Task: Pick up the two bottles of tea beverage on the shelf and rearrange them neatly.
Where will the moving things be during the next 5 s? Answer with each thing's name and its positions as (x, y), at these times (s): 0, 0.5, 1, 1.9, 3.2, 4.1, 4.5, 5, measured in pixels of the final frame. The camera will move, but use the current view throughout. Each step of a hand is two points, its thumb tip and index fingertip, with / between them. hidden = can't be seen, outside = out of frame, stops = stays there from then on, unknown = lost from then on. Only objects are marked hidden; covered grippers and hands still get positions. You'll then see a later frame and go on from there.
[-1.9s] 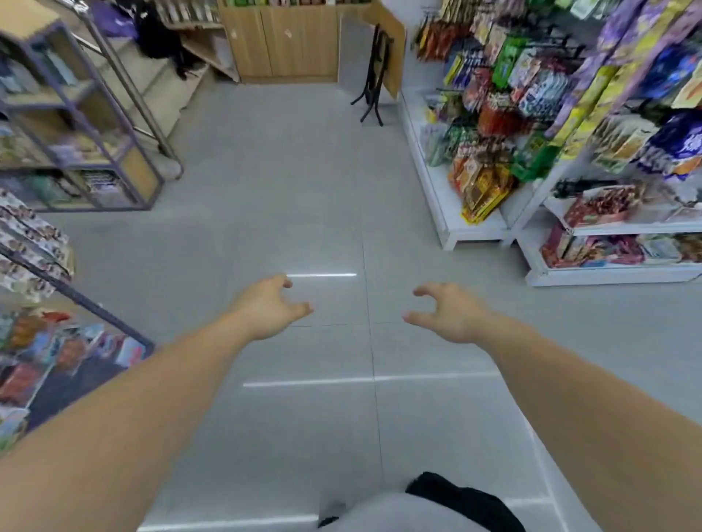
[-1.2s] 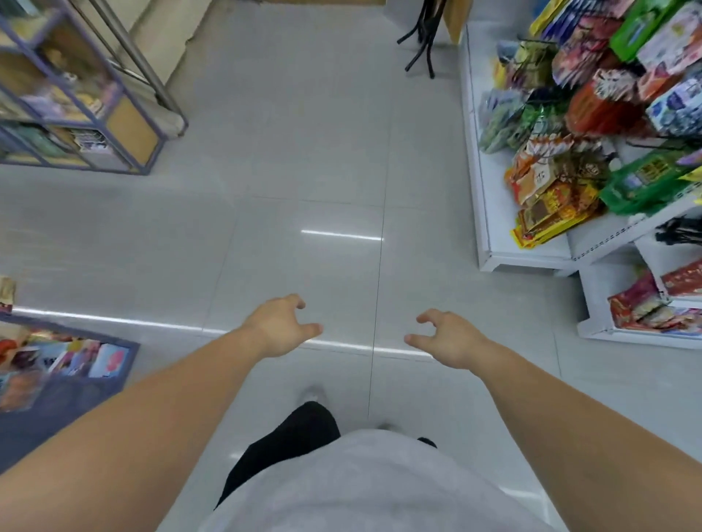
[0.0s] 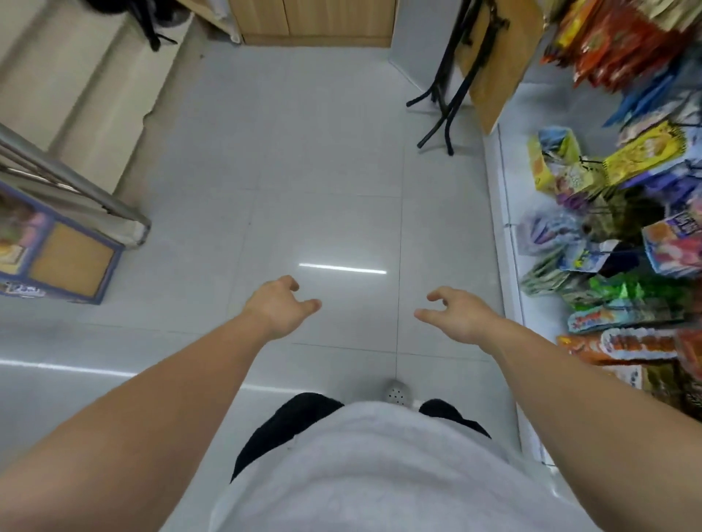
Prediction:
left hand: (321, 299)/(295, 286) (281, 132)/(266, 135) (295, 26)/(283, 34) outside outside outside outside outside
right hand: (414, 310)/(427, 298) (361, 137)/(376, 140) (364, 36)/(378, 46) outside outside outside outside outside

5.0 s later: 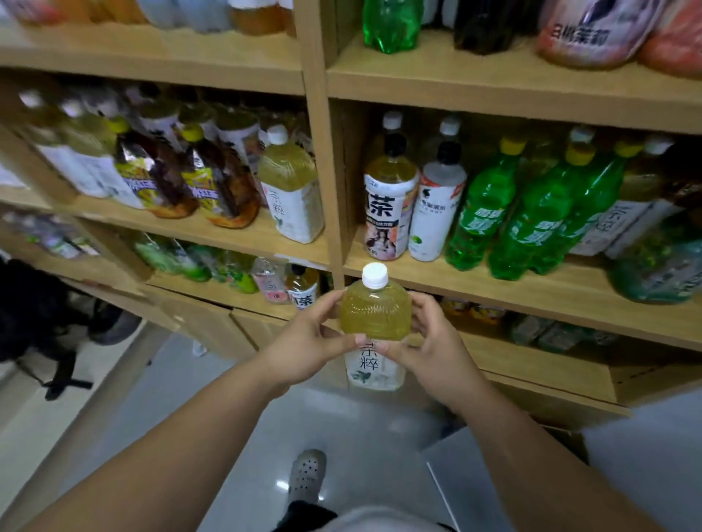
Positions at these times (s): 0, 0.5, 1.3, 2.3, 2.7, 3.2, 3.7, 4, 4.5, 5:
yellow tea bottle with white leaf label: (375, 329) (364, 282) (354, 272) (491, 287) outside hidden outside outside outside outside
yellow tea bottle with white leaf label: (291, 186) (291, 186) (298, 197) (348, 237) (623, 237) outside outside outside outside outside
left hand: (367, 339)/(359, 290) (284, 219)/(251, 185) (294, 209)/(279, 183) (357, 258)/(331, 211) (672, 280)/(605, 197) outside outside outside outside outside
right hand: (374, 347)/(394, 298) (353, 292)/(394, 263) (340, 276)/(388, 258) (489, 299)/(530, 260) outside unknown

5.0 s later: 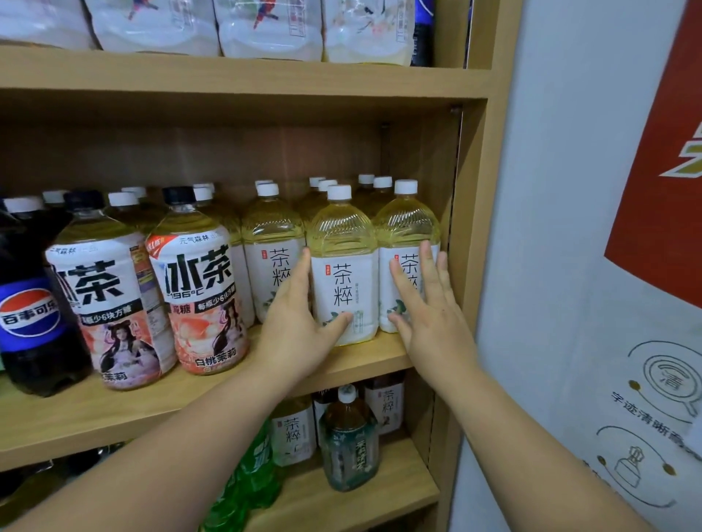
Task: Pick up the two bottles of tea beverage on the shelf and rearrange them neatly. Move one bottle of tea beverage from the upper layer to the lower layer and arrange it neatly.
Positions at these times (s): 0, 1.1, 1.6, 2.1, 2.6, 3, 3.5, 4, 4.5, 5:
amber tea bottle with white floral label: (369, 27) (369, 27) (369, 27) outside outside outside (358, 375) outside (306, 469) (305, 461)
left hand: (350, 314)/(304, 243) (345, 298)/(304, 231) (263, 62)/outside (241, 48)/outside (243, 53)/outside (166, 88)/outside (288, 417)/(263, 336) outside/(253, 489) (318, 486)/(290, 440) (308, 484)/(276, 462)
right hand: (393, 314)/(398, 258) (387, 304)/(403, 250) (386, 64)/(409, 21) outside outside (401, 1)/outside (357, 457)/(373, 361) (323, 510)/(343, 448) (314, 494)/(323, 459) (341, 452)/(367, 404)

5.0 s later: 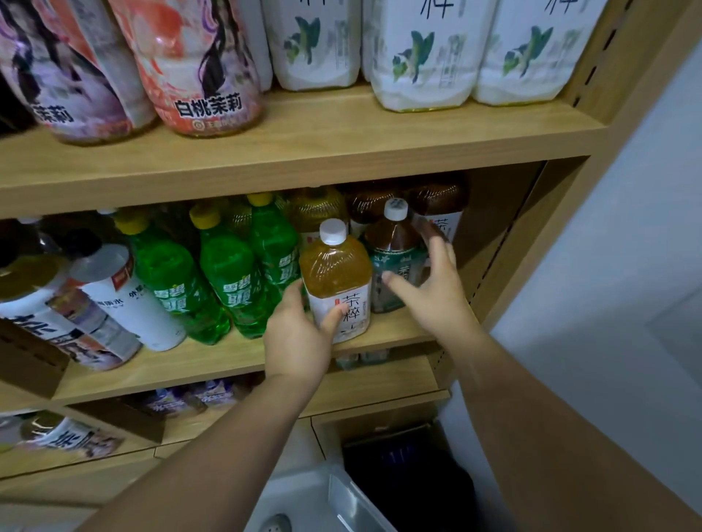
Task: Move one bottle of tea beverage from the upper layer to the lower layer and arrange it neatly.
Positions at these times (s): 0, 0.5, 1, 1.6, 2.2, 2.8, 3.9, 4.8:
amber tea bottle with white floral label: (337, 282) (332, 264) (335, 255) stops
tea bottle with dark green label: (393, 258) (403, 273) (417, 315) (427, 363) (368, 444) (392, 394) (408, 350) (416, 351)
left hand: (341, 301)/(306, 277) (337, 280)/(320, 288) (399, 340)/(367, 283) (409, 368)/(387, 304) (366, 453)/(362, 397) (392, 395)/(383, 357) (379, 371)/(380, 347) (371, 395)/(371, 367)
right hand: (382, 275)/(417, 230) (382, 270)/(411, 238) (389, 311)/(412, 252) (407, 360)/(431, 291) (362, 449)/(403, 405) (388, 395)/(412, 359) (401, 365)/(417, 346) (393, 400)/(407, 369)

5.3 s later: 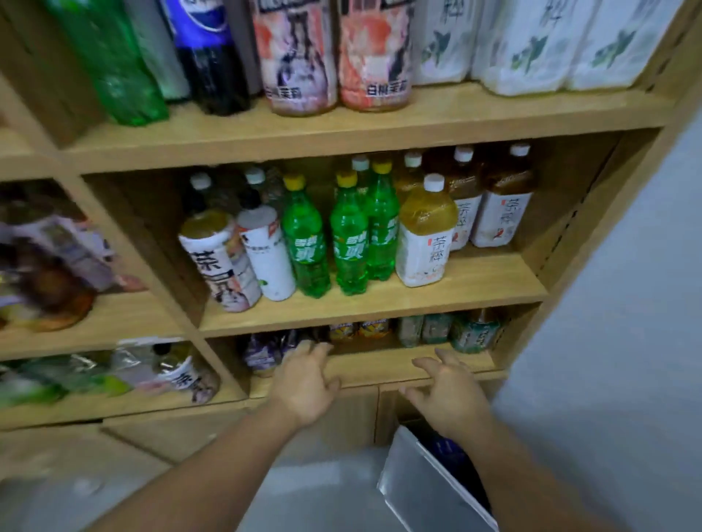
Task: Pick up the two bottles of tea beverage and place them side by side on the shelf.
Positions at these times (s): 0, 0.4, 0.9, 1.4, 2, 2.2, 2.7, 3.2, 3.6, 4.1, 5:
black-capped iced tea bottle: (184, 371) (184, 371) (184, 371) (177, 378) (154, 394) (134, 401) (113, 389) (57, 364) (31, 342) (85, 278) (79, 276)
black-capped iced tea bottle: (218, 255) (218, 255) (218, 255) (218, 255) (218, 255) (218, 255) (218, 255) (217, 259) (212, 263) (160, 308) (93, 290)
left hand: (339, 377)/(329, 345) (169, 424)/(153, 393) (80, 395)/(78, 368) (154, 384)/(159, 370) (146, 417)/(143, 369) (126, 431)/(118, 375) (103, 396)/(81, 351) (49, 366)/(7, 324) (25, 342)/outside (69, 278)/(60, 246) (66, 279)/(64, 252)
right hand: (403, 383)/(414, 356) (257, 404)/(277, 376) (124, 396)/(158, 376) (156, 355)/(171, 362) (129, 389)/(139, 377) (106, 397)/(118, 382) (149, 300)/(165, 292) (169, 209)/(196, 219) (175, 224)/(208, 221) (132, 261)/(149, 246) (60, 250)/(88, 230)

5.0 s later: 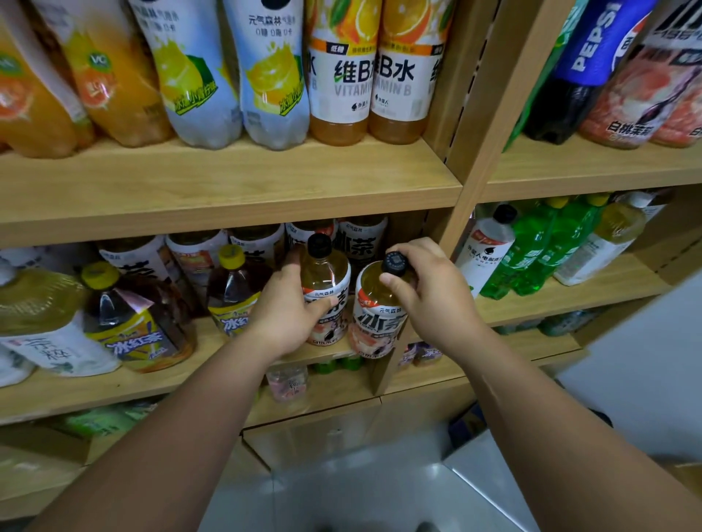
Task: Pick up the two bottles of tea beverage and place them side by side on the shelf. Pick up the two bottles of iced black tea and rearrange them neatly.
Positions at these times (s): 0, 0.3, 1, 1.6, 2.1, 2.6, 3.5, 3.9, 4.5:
black-capped iced tea bottle: (324, 291) (323, 289) (322, 285) (322, 276) stops
black-capped iced tea bottle: (380, 307) (376, 302) (380, 295) (376, 272) stops
yellow-capped iced black tea bottle: (134, 318) (134, 318) (134, 318) (134, 318) (134, 318) (145, 313) (171, 340) (229, 376) (458, 402)
yellow-capped iced black tea bottle: (236, 293) (236, 293) (236, 293) (236, 293) (236, 293) (242, 301) (258, 352) (361, 368) (564, 399)
left hand: (334, 296)/(310, 266) (329, 297)/(296, 245) (326, 299)/(314, 283) (324, 282)/(302, 279) (182, 337)/(159, 321) (152, 320)/(85, 297) (180, 368)/(137, 313) (256, 402)/(214, 356) (499, 423)/(468, 379)
right hand: (384, 272)/(390, 249) (389, 274)/(394, 238) (376, 325)/(393, 302) (369, 307)/(394, 292) (265, 321)/(284, 289) (226, 315)/(255, 276) (248, 370)/(252, 309) (363, 388)/(365, 329) (569, 416)/(574, 368)

